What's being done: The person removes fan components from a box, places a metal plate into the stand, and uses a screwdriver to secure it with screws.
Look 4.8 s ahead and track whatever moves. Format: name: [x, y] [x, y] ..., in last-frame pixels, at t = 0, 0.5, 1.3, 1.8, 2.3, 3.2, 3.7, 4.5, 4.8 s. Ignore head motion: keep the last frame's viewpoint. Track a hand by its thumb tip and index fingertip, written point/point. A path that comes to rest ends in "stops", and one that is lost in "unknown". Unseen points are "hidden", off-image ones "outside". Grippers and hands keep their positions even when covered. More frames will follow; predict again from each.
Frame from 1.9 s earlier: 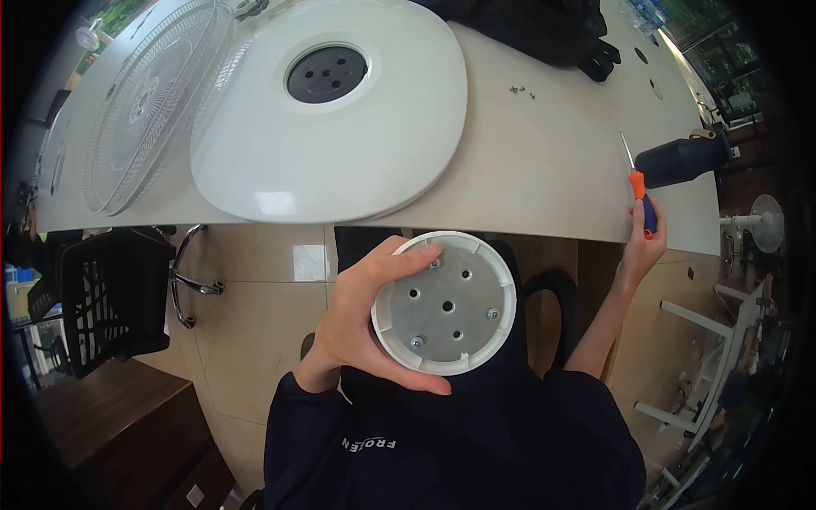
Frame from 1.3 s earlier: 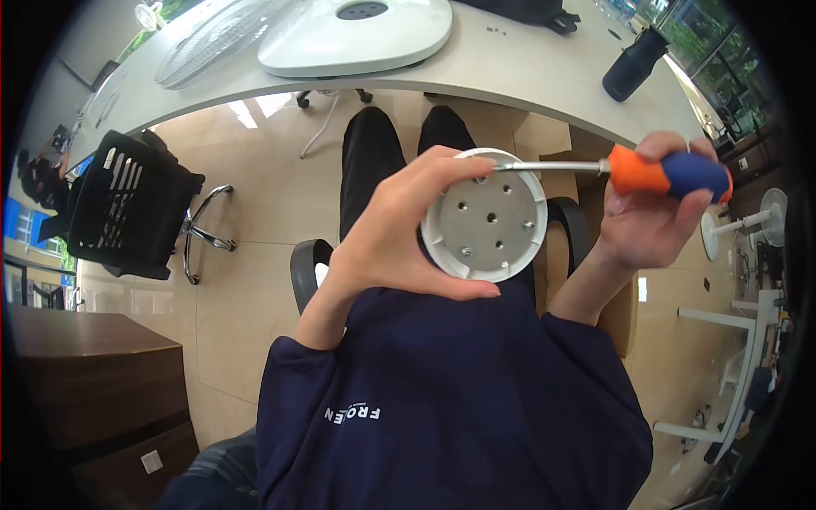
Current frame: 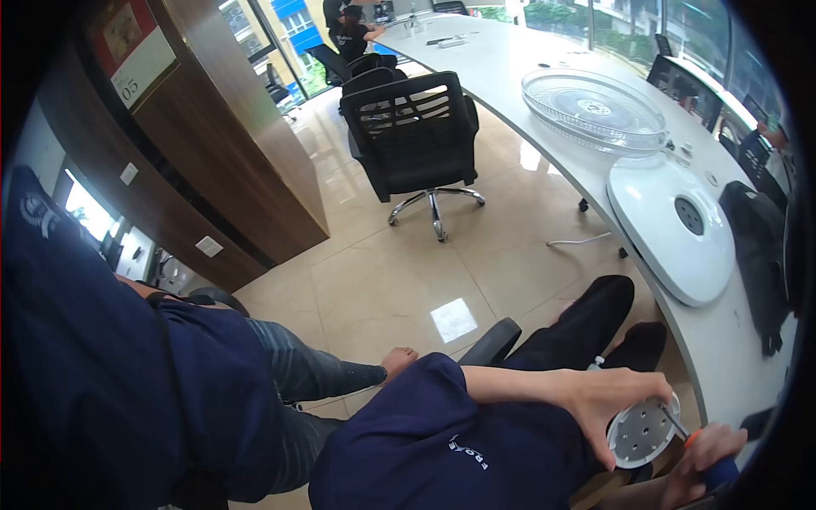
white fan stand with round metal plate: [641, 430] [673, 361] [649, 394] [649, 396] [645, 396] [645, 394] [644, 394] [649, 387] [649, 383]
orange and blue screwdriver: [699, 446] [733, 339] [720, 388] [713, 414] [706, 400] [694, 407] [689, 400] [695, 377] [697, 377]
left hand: [601, 465]/[664, 405] [643, 405]/[689, 342] [620, 428]/[672, 368] [619, 431]/[666, 366] [619, 430]/[668, 366] [618, 429]/[668, 364] [620, 429]/[666, 364] [633, 423]/[664, 353] [632, 420]/[663, 350]

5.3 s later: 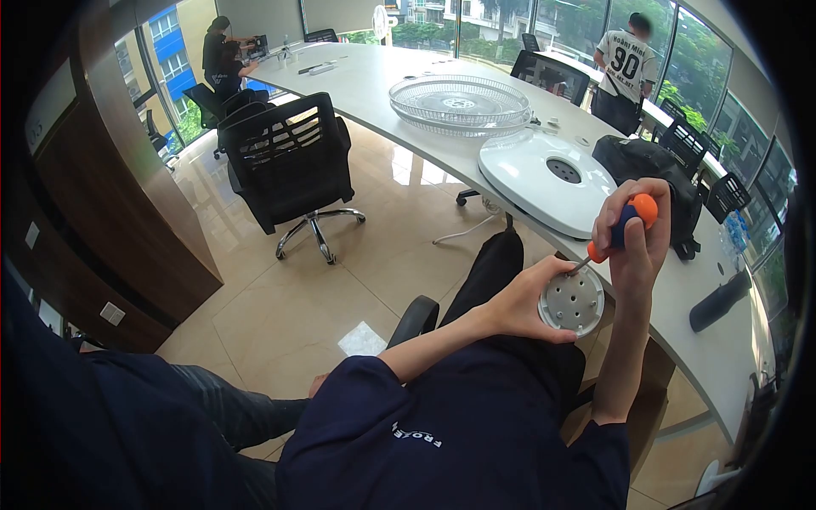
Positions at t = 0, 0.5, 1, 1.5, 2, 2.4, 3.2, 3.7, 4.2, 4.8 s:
orange and blue screwdriver: [607, 242] [600, 248] [602, 245] [608, 248] [624, 253] [661, 281] [656, 276] [654, 276] [642, 278] [642, 276]
left hand: [569, 337]/[574, 268] [568, 336]/[573, 269] [568, 335]/[573, 268] [569, 336]/[573, 267] [567, 331]/[570, 264] [570, 331]/[577, 268] [565, 331]/[590, 301] unknown
right hand: [640, 219]/[635, 188] [641, 236]/[606, 193] [628, 227]/[615, 189] [624, 237]/[616, 208] [663, 249]/[650, 217] [710, 265]/[690, 236] [700, 260]/[685, 233] [700, 259]/[680, 237] [686, 279]/[675, 228] [702, 283]/[675, 223]

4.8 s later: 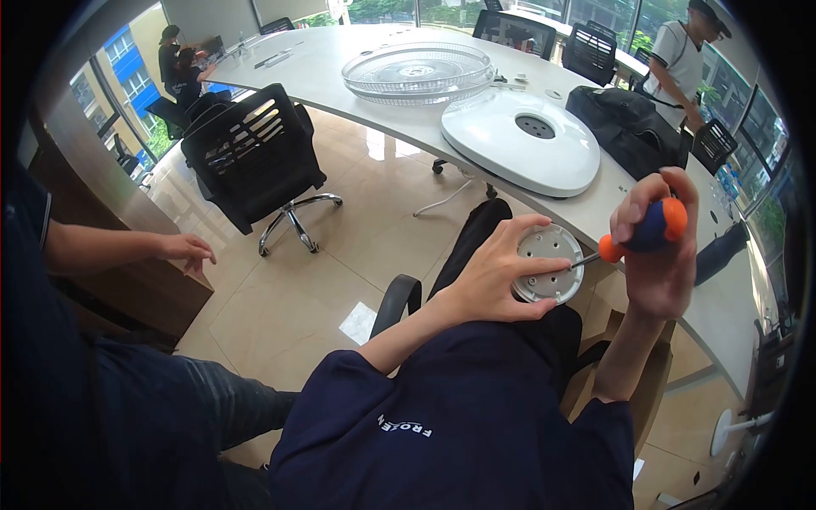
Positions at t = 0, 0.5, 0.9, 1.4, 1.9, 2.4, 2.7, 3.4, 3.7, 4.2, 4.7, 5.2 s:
white fan stand with round metal plate: [547, 265] [550, 264] [547, 264] [547, 263] [546, 264] [550, 263] [558, 261] [611, 283] [620, 290] [609, 284] [581, 257] [528, 256]
orange and blue screwdriver: [622, 242] [633, 243] [624, 242] [615, 242] [620, 246] [621, 247] [623, 227] [678, 241] [696, 260] [688, 255] [661, 214] [594, 182]
left hand: [545, 303]/[568, 266] [548, 302]/[568, 265] [544, 302]/[566, 265] [544, 303]/[568, 265] [545, 302]/[567, 266] [547, 300]/[570, 267] [548, 298]/[577, 266] [588, 308]/[622, 294] [602, 302]/[628, 302] [596, 287]/[617, 289] [571, 264]/[594, 259] [523, 269]/[528, 256]
right hand: [698, 249]/[659, 175] [691, 241]/[656, 183] [687, 248]/[655, 183] [660, 232]/[654, 175] [663, 236]/[648, 170] [630, 229]/[660, 184] [659, 218]/[645, 173] [668, 231]/[691, 219] [684, 246]/[706, 238] [672, 236]/[698, 231] [651, 208]/[651, 189] [575, 187]/[577, 157]

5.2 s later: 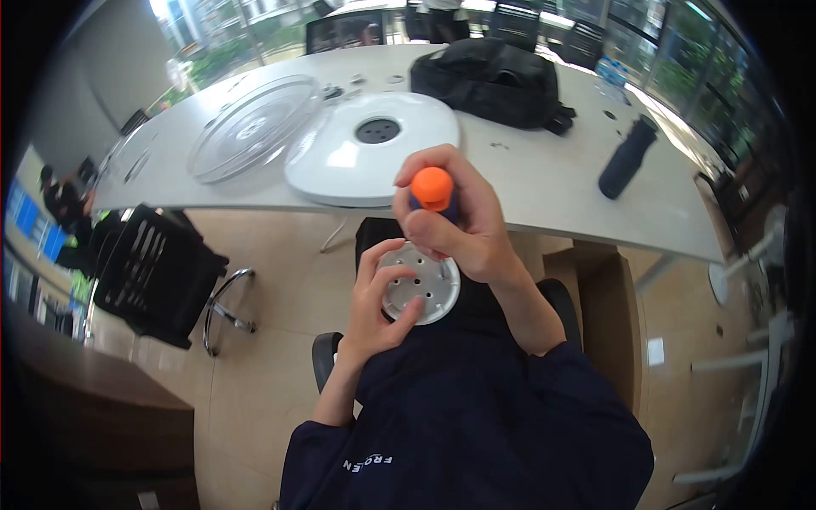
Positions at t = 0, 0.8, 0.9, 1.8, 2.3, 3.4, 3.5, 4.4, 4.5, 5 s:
white fan stand with round metal plate: [418, 283] [351, 348] [350, 348] [353, 335] [367, 324] [475, 287] [483, 287] [530, 283] [518, 282] hidden
orange and blue screwdriver: [432, 204] [360, 301] [357, 299] [346, 324] [358, 340] [510, 265] [530, 250] [569, 253] [560, 248] [557, 271]
left hand: [419, 298]/[417, 283] [365, 369]/[359, 365] [366, 370]/[358, 368] [381, 368]/[366, 347] [394, 359]/[379, 331] [459, 319]/[468, 287] [483, 297]/[487, 269] [515, 300]/[533, 275] [511, 302]/[531, 276] [502, 309]/[525, 279]
right hand: [408, 228]/[402, 182] [355, 311]/[328, 278] [352, 309]/[325, 278] [356, 290]/[312, 282] [383, 319]/[317, 294] [472, 288]/[508, 225] [498, 265]/[516, 207] [560, 256]/[581, 209] [553, 257]/[583, 206] [519, 258]/[564, 222]

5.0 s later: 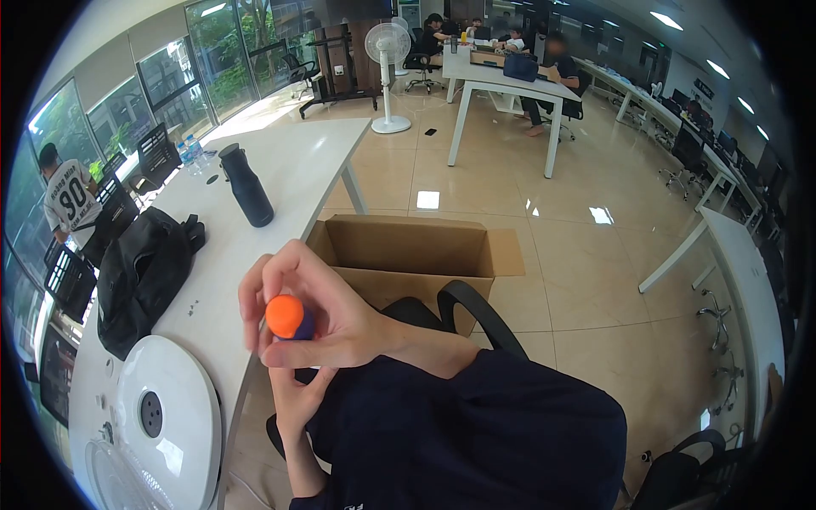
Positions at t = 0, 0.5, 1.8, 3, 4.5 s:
white fan stand with round metal plate: hidden hidden [296, 435] [314, 432] [274, 359]
orange and blue screwdriver: [292, 323] [263, 304] [245, 456] [303, 444] [183, 380]
left hand: [337, 365]/[312, 336] [324, 366]/[291, 336] [318, 436]/[301, 448] [339, 415]/[284, 416] [305, 364]/[269, 355]
right hand: [271, 357]/[250, 302] [261, 353]/[232, 325] [242, 400]/[200, 448] [327, 465]/[253, 429] [212, 360]/[194, 314]

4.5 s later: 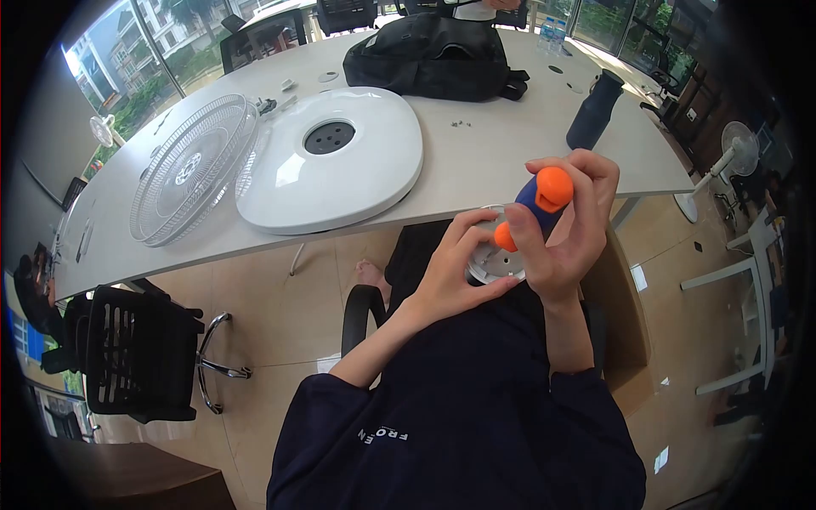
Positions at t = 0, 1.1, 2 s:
white fan stand with round metal plate: [500, 250] [467, 287] [441, 279]
orange and blue screwdriver: [524, 219] [529, 138] [538, 140]
left hand: [511, 284]/[501, 243] [487, 324]/[457, 307] [464, 315]/[447, 265]
right hand: [502, 208]/[540, 166] [523, 146]/[525, 133] [447, 303]/[433, 266]

